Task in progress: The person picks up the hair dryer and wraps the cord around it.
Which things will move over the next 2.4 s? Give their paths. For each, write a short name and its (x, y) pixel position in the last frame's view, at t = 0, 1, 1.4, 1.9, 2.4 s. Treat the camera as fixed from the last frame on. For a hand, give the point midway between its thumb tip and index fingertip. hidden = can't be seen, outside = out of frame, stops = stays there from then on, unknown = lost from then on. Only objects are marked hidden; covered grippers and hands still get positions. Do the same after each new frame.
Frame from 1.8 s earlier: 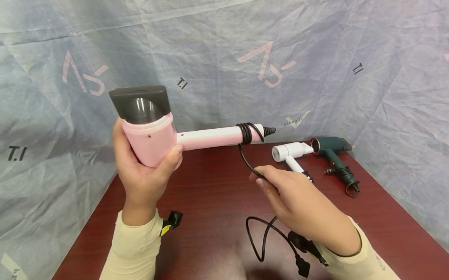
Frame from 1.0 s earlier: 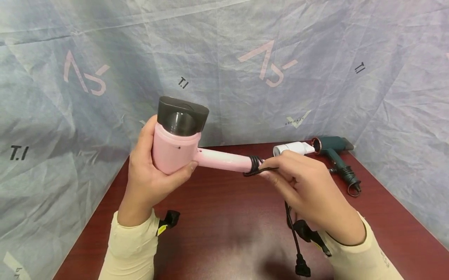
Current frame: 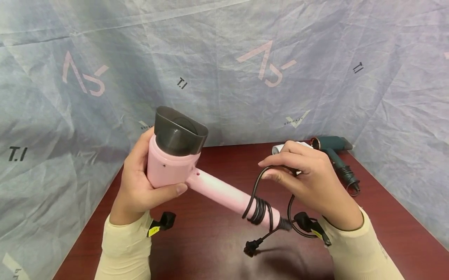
pink hair dryer with black nozzle and cord: (188, 171) (180, 153) (176, 149) (172, 145) (172, 143)
left hand: (179, 154) (170, 140) (166, 135) (161, 132) (161, 130)
right hand: (262, 175) (255, 175) (243, 173) (239, 179) (242, 199)

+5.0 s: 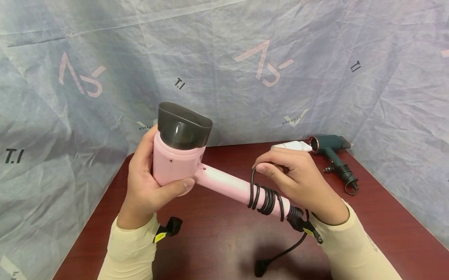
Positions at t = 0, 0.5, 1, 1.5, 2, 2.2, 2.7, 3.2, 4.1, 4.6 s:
pink hair dryer with black nozzle and cord: (193, 169) (188, 166) (176, 153) (168, 145) (164, 143) (164, 144) (167, 143) (181, 146) (201, 170) (196, 175)
left hand: (183, 150) (178, 148) (164, 138) (157, 132) (151, 128) (150, 128) (155, 129) (170, 132) (193, 153) (187, 154)
right hand: (256, 170) (253, 168) (244, 180) (240, 186) (244, 194) (249, 196) (250, 198) (258, 191) (265, 176) (262, 175)

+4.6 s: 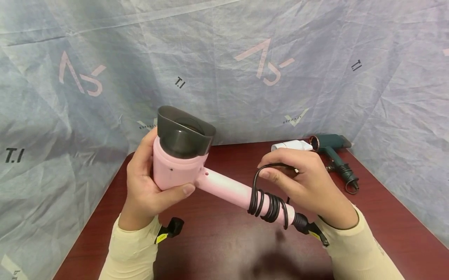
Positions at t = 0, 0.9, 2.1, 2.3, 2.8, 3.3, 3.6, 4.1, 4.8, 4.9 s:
pink hair dryer with black nozzle and cord: (195, 173) (180, 157) (163, 142) (160, 139) (178, 145) (199, 163) (200, 169) (195, 176) (183, 160) (182, 157)
left hand: (186, 153) (167, 141) (147, 127) (143, 126) (165, 131) (188, 146) (191, 150) (185, 156) (168, 142) (167, 139)
right hand: (262, 174) (253, 180) (237, 187) (239, 189) (253, 178) (263, 175) (263, 176) (261, 181) unknown

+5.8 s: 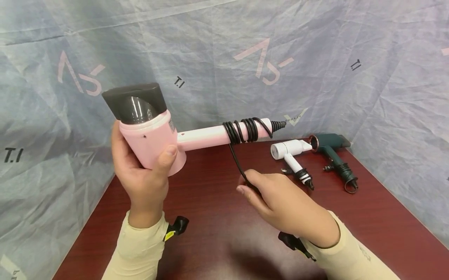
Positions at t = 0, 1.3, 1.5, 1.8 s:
pink hair dryer with black nozzle and cord: (169, 142) (195, 150) (200, 154) (211, 164)
left hand: (154, 127) (183, 134) (190, 138) (200, 149)
right hand: (242, 191) (256, 180) (262, 172) (267, 163)

